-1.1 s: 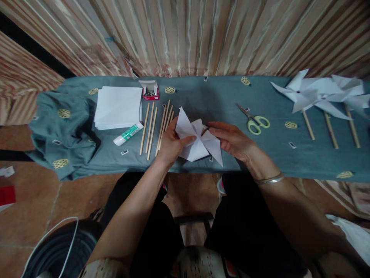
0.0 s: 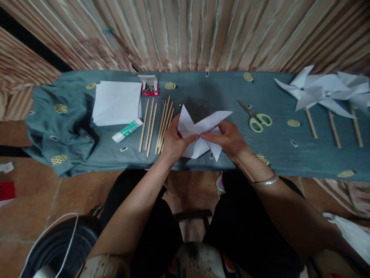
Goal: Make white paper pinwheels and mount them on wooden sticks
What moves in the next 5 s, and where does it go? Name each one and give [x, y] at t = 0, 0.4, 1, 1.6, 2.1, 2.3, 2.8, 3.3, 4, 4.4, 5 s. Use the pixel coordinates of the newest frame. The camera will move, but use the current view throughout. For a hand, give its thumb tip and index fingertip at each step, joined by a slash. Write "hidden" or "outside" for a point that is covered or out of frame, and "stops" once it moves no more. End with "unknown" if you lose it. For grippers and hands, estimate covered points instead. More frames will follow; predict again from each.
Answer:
left hand: [200, 136]/[189, 115] [200, 136]/[187, 113] [201, 136]/[189, 116] [200, 137]/[188, 117] [202, 140]/[197, 131] [201, 138]/[196, 130] [198, 136]/[197, 128] [199, 139]/[195, 131] [198, 134]/[192, 126] [197, 133]/[190, 124] [198, 134]/[194, 127]

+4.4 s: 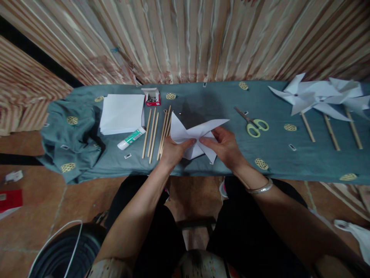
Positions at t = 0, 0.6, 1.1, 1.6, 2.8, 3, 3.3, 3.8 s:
white paper pinwheel: [198, 140] [199, 142] [193, 132] [194, 136] [208, 130] [196, 124] [191, 125] [203, 130]
small metal thumbtack: [180, 114] [180, 114] [180, 114] hidden hidden hidden [286, 84] [216, 129]
left hand: [197, 139]/[190, 131] [197, 141]/[193, 134] [190, 132]/[183, 124] [192, 137]/[189, 131] [204, 132]/[199, 129] [194, 123]/[190, 121] [189, 124]/[181, 120] [202, 128]/[195, 124]
right hand: [199, 139]/[201, 129] [198, 140]/[200, 133] [216, 117]/[211, 120] [189, 123]/[187, 119] unknown

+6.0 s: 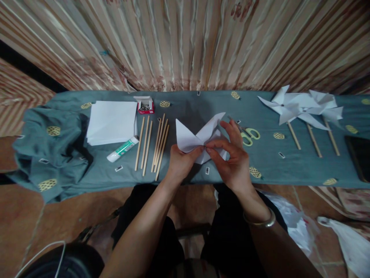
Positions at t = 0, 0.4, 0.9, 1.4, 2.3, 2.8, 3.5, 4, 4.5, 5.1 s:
right hand: [207, 150]/[206, 149] [207, 150]/[205, 149] [207, 150]/[206, 149] [207, 150]/[210, 140] [204, 152]/[222, 122] [204, 151]/[223, 122] [203, 149]/[218, 123] [203, 149]/[218, 125] [203, 150]/[215, 126] [201, 149]/[213, 126]

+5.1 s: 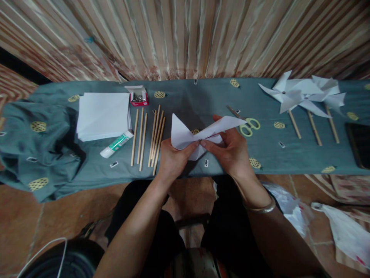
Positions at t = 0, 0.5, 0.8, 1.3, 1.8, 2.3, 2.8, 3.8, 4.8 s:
white paper pinwheel: [199, 140] [199, 141] [200, 141] [200, 141] [205, 143] [200, 148] [203, 141] [215, 147] [230, 159]
wooden stick: [159, 146] [159, 146] [159, 146] [159, 146] [159, 146] [159, 146] [159, 146] [163, 142] [204, 158]
left hand: [199, 142]/[194, 139] [201, 143]/[194, 137] [201, 143]/[193, 138] [203, 147]/[198, 139] [160, 130]/[159, 128] [144, 133]/[145, 133] [142, 132]/[146, 130] [168, 132]/[171, 132] [224, 151]/[216, 147]
right hand: [199, 141]/[211, 116] [198, 140]/[209, 116] [198, 141]/[209, 118] [202, 141]/[213, 120] [208, 143]/[218, 121] [203, 147]/[207, 125] [208, 140]/[214, 118] [220, 146]/[226, 120] [245, 154]/[290, 109]

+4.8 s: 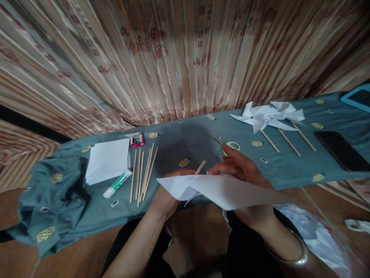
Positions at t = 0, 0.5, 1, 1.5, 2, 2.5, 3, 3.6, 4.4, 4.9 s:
white paper pinwheel: [199, 186] [202, 187] [200, 187] [201, 169] [195, 172] [193, 174] [192, 174] [195, 174] [184, 184] [182, 187]
wooden stick: [186, 187] [190, 194] [189, 194] hidden hidden hidden hidden [181, 212] [183, 226] [187, 225]
left hand: [197, 179]/[196, 176] [201, 179]/[202, 183] [199, 180]/[201, 181] [199, 181]/[197, 182] [197, 185]/[195, 183] [194, 187]/[193, 184] [190, 186]/[192, 184] [195, 186]/[193, 184] [187, 217]/[191, 223] [192, 216]/[192, 217]
right hand: [214, 179]/[223, 147] [212, 178]/[223, 146] [213, 181]/[223, 149] [204, 171]/[210, 151] [195, 173]/[198, 164] [193, 175]/[193, 170] [192, 176]/[194, 173] [193, 177]/[195, 173] [184, 186]/[184, 174] [185, 185]/[181, 170]

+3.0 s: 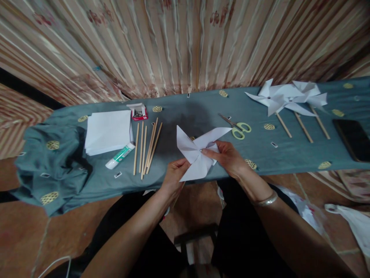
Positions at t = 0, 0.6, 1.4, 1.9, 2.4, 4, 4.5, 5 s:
white paper pinwheel: [200, 151] [203, 151] [190, 160] [186, 164] stops
wooden stick: hidden [186, 186] [185, 200] [188, 200] [194, 198] hidden [193, 198] [193, 197]
left hand: [199, 161]/[198, 161] [204, 162]/[200, 161] [192, 191]/[195, 196] [196, 190]/[195, 191] [195, 188]/[196, 187] unknown
right hand: [200, 152]/[200, 151] [202, 153]/[202, 150] [190, 161]/[190, 151] [189, 162]/[185, 147] [189, 162]/[187, 148] [190, 162]/[187, 155] stops

